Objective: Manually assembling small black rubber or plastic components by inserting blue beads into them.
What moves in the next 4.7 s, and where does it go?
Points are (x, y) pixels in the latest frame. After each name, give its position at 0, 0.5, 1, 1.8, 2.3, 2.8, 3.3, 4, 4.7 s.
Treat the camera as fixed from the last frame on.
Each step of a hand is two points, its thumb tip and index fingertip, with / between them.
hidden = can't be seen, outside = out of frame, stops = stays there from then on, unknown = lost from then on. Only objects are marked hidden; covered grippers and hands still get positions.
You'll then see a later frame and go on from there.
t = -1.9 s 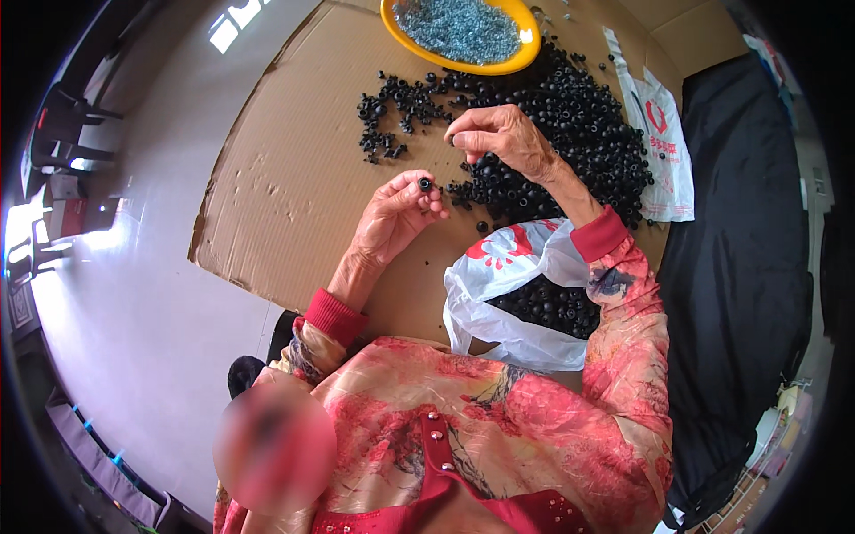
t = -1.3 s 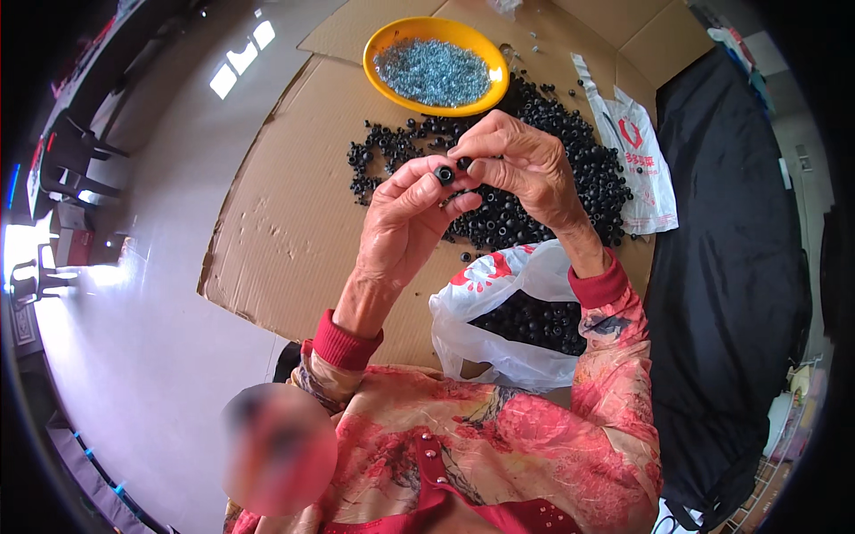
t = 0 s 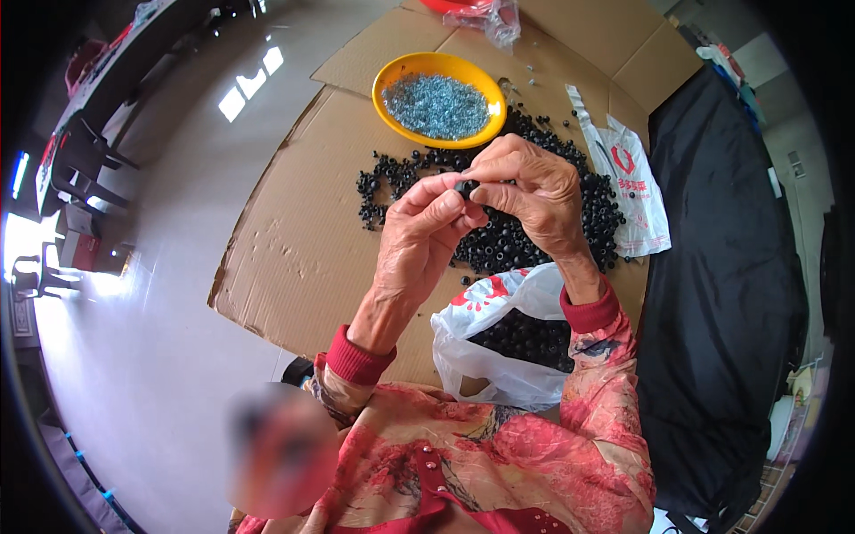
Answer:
round black plastic shell: (464, 190) (466, 194) (467, 177) (480, 189) (486, 198) (496, 202) (538, 238) hidden hidden
left hand: (450, 194)/(462, 180) (446, 201)/(461, 186) (444, 183)/(459, 171) (459, 192)/(474, 186) (466, 202)/(480, 192) (474, 205)/(490, 195) (444, 255)/(447, 236) (471, 305)/(466, 298) (422, 269)/(422, 269)
right hand: (476, 194)/(470, 180) (482, 190)/(479, 180) (476, 198)/(480, 161) (491, 196)/(490, 169) (493, 206)/(499, 179) (506, 207)/(507, 186) (541, 248)/(547, 229) (540, 276)/(545, 245) (442, 215)/(439, 209)

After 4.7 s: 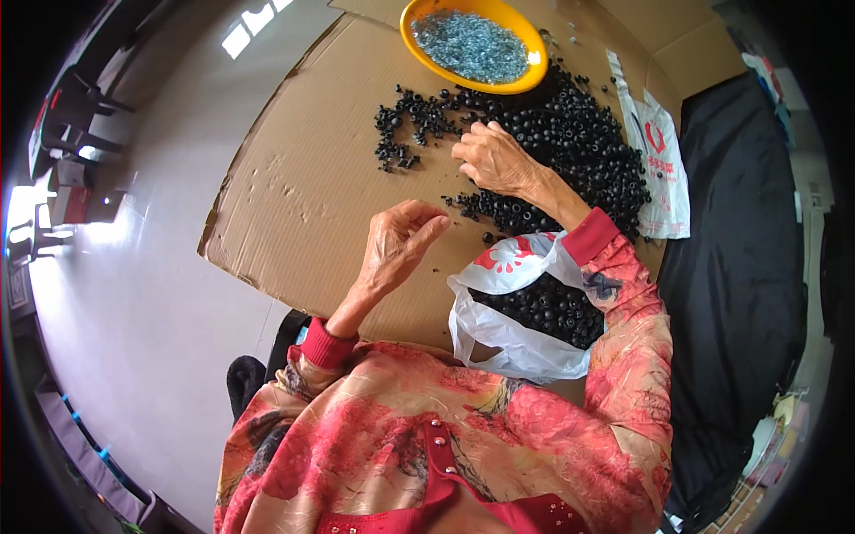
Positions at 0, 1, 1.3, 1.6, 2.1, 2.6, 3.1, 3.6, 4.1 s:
round black plastic shell: hidden hidden hidden (421, 114) (529, 119) (521, 149) (382, 100) (359, 93) (406, 110)
left hand: (445, 222)/(442, 221) (450, 208)/(447, 198) (449, 211)/(446, 200) (449, 204)/(448, 194) (490, 124)/(511, 126) (496, 146)/(514, 136) (358, 106)/(389, 95) (337, 102)/(362, 90) (389, 112)/(406, 108)
right hand: (468, 163)/(465, 156) (423, 126)/(419, 120) (402, 127)/(399, 115) (424, 120)/(421, 107) (537, 137)/(530, 104) (526, 167)/(527, 125) (506, 99)/(505, 66) (424, 143)/(419, 137) (465, 116)/(471, 114)

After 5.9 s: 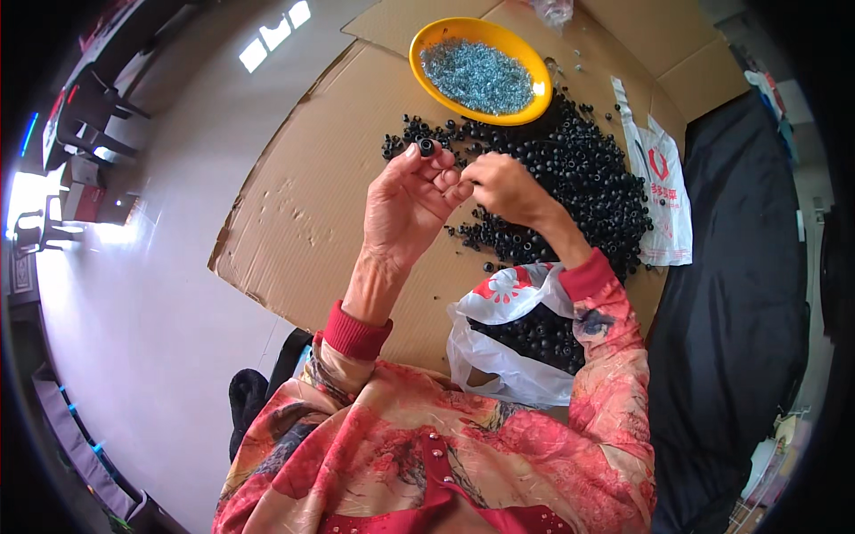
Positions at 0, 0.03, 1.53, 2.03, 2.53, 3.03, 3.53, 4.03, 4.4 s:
round black plastic shell: (426, 147) (429, 147) (446, 144) (497, 166) (501, 177) (503, 162) (519, 158) (530, 167) (527, 173)
small black plug: hidden hidden (497, 143) (531, 168) (523, 178) (528, 161) (549, 162) (547, 168) (541, 171)
left hand: (406, 149)/(429, 146) (407, 149)/(430, 147) (422, 145)/(446, 143) (471, 167)/(501, 159) (480, 178)/(503, 169) (484, 165)/(508, 154) (506, 161)/(521, 151) (506, 167)/(526, 161) (496, 165)/(520, 169)
right hand: (478, 185)/(473, 182) (482, 180)/(474, 176) (496, 149)/(498, 137) (537, 176)/(539, 158) (529, 184)/(532, 173) (532, 168)/(540, 151) (549, 176)/(564, 157) (553, 177)/(562, 164) (546, 178)/(554, 165)

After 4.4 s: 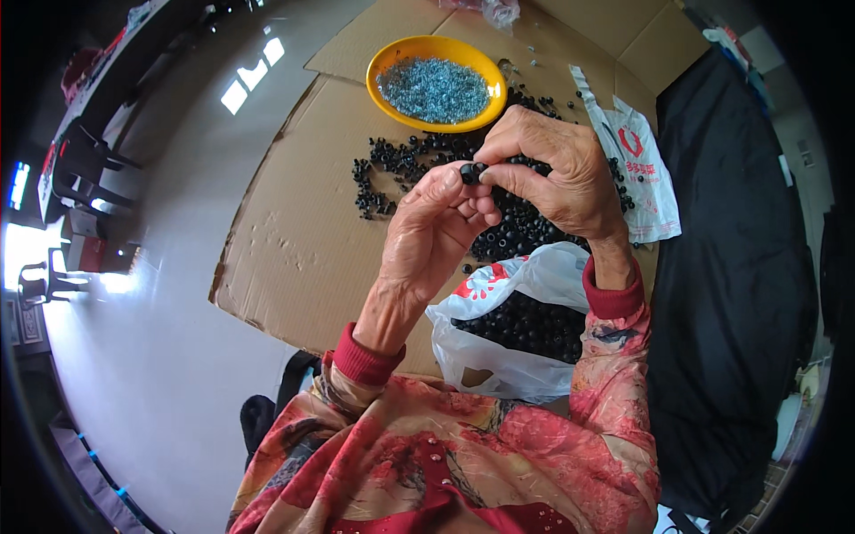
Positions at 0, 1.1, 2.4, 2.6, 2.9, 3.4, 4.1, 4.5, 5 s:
round black plastic shell: (469, 174) (442, 163) (528, 300) hidden hidden hidden hidden hidden hidden
round black plastic shell: hidden hidden hidden hidden hidden (438, 190) (445, 190) (445, 204) (444, 218)
left hand: (440, 172)/(466, 171) (419, 169)/(436, 158) (425, 206)/(436, 194) (417, 215)/(427, 206) (400, 227)/(406, 220) (419, 233)/(424, 231) (438, 198)/(445, 183) (444, 212)/(454, 199) (434, 221)/(445, 218)
right hand: (486, 174)/(491, 160) (453, 174)/(452, 144) (535, 305)/(537, 291) (534, 313)/(537, 293) (509, 224)/(511, 216) (446, 193)/(438, 188) (455, 204)/(441, 170) (462, 219)/(438, 198) (462, 210)/(457, 185)

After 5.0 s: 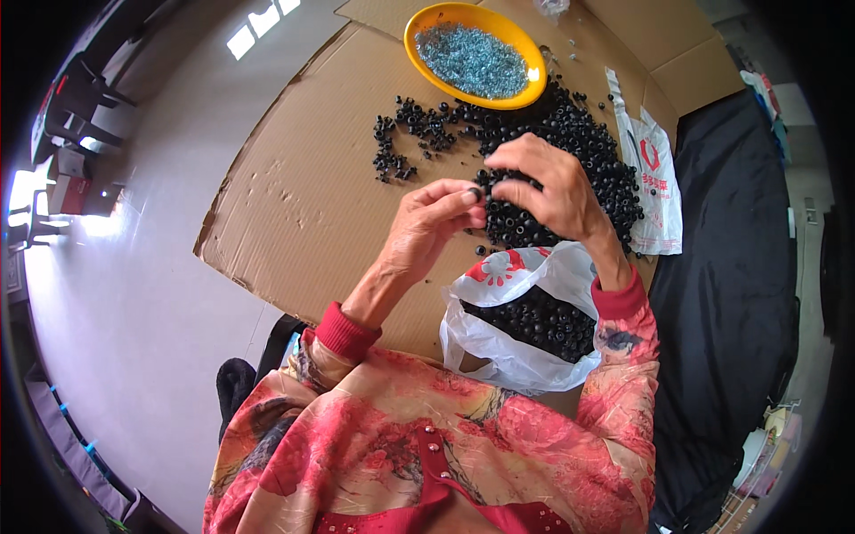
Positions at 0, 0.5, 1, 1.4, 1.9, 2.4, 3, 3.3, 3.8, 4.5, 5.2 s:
round black plastic shell: (476, 195) (428, 207) (433, 210) (430, 206) (426, 201) (483, 136) (508, 157) (505, 149) (420, 115) (385, 116) (400, 113)
left hand: (466, 196)/(476, 195) (422, 208)/(431, 205) (426, 211)/(434, 208) unknown
right hand: (498, 191)/(498, 164) (467, 139)/(449, 130) (454, 131)/(449, 125) (442, 145)/(443, 145) (455, 148)/(458, 148) (522, 147)/(526, 145) (521, 173)/(530, 151) (526, 164)/(528, 143) (518, 155)/(515, 147) (460, 124)/(458, 126) (453, 137)/(458, 137)

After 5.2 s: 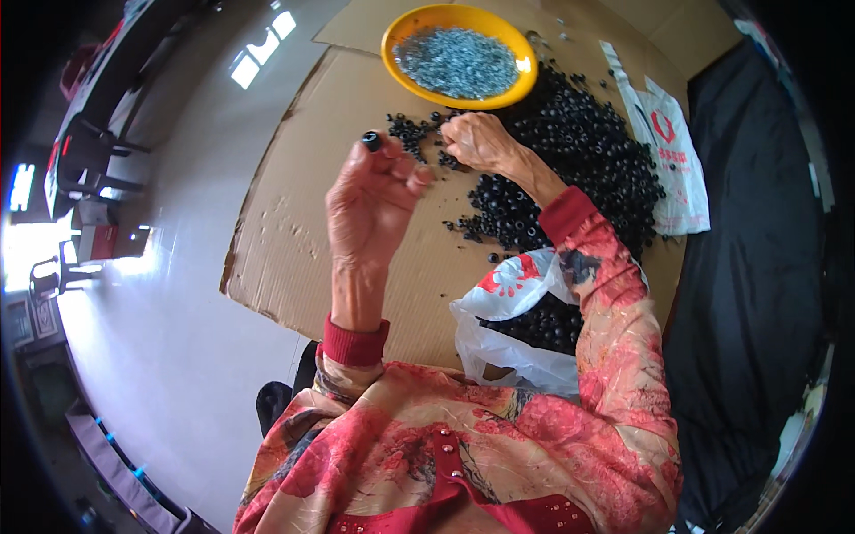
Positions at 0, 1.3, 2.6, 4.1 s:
round black plastic shell: (373, 140) (409, 147) (432, 174) (436, 172)
small black plug: hidden (448, 142) hidden (442, 166)
left hand: (349, 151)/(373, 139) (385, 157)/(416, 141) (409, 182)/(432, 159) (410, 175)/(439, 157)
right hand: (450, 142)/(455, 141) (460, 143)/(437, 124) (458, 162)/(443, 151) (456, 172)/(452, 156)

